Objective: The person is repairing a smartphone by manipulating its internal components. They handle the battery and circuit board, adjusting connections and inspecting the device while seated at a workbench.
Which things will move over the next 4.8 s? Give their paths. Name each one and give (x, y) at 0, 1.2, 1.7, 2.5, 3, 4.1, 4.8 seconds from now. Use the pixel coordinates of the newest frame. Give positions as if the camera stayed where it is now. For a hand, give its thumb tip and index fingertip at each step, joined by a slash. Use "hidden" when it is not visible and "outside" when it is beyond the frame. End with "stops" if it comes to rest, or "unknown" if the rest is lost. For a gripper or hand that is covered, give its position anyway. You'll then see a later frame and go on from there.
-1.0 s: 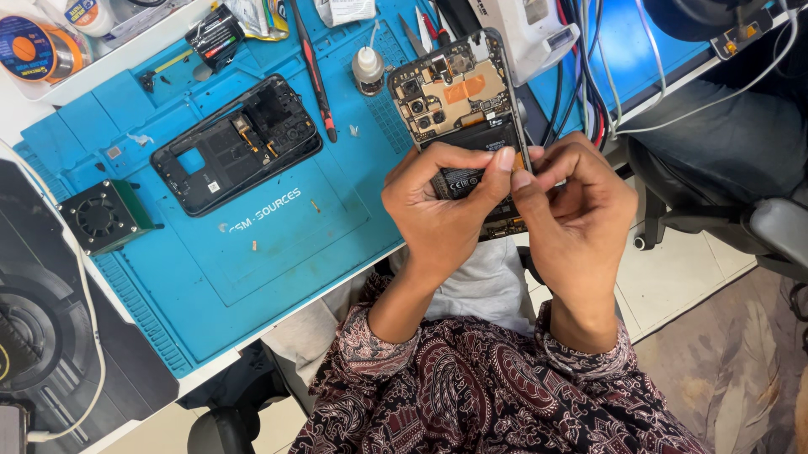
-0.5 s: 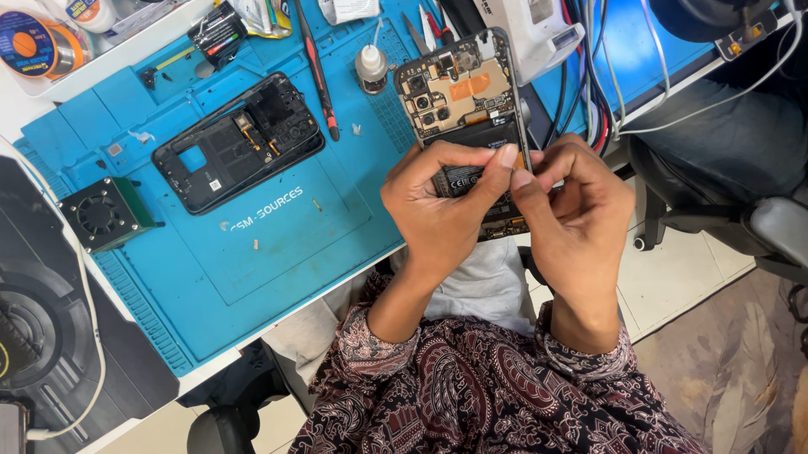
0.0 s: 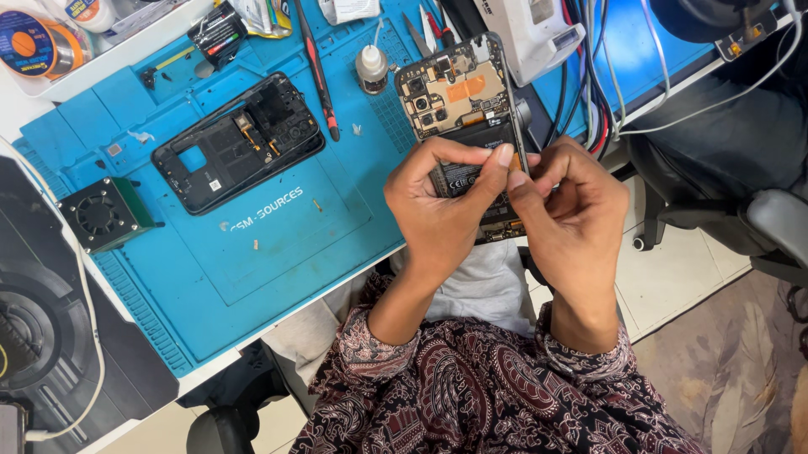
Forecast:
opened smartphone with exposed battery and circuit board: (467, 139) (482, 150) (484, 165) (418, 151) (363, 159) (287, 202) (290, 234)
left hand: (503, 153)/(486, 156) (489, 175)/(481, 175) (509, 195)/(455, 107) (401, 236)/(367, 151) (370, 220)/(332, 182) (265, 234)/(236, 206) (265, 278)/(229, 244)
right hand: (516, 176)/(536, 196) (511, 209)/(541, 120) (529, 158)/(543, 150) (450, 141)/(444, 114) (393, 143)/(381, 112) (380, 230)/(335, 168) (328, 204)/(319, 182)

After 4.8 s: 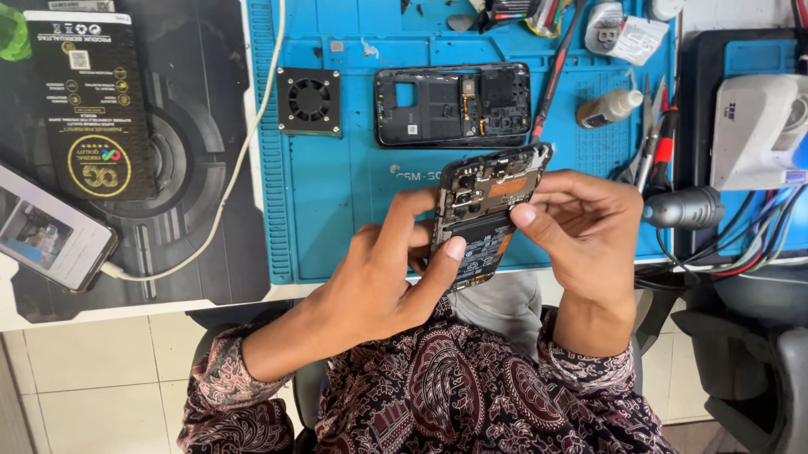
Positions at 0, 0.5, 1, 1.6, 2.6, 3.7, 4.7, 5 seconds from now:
opened smartphone with exposed battery and circuit board: (484, 219) (445, 221) (436, 222) (425, 257) (394, 227) (402, 221) (404, 232) (432, 232)
left hand: (458, 248)/(442, 203) (416, 257)/(400, 209) (407, 257)/(391, 213) (405, 261)/(390, 240) (267, 243)/(235, 194) (56, 162)/outside (379, 286)/(368, 188) (387, 278)/(396, 188)
right hand: (520, 209)/(519, 186) (482, 209)/(485, 198) (472, 211)/(474, 196) (457, 240)/(468, 244) (428, 267)/(434, 178) (438, 257)/(433, 170) (447, 269)/(439, 187) (467, 270)/(474, 180)

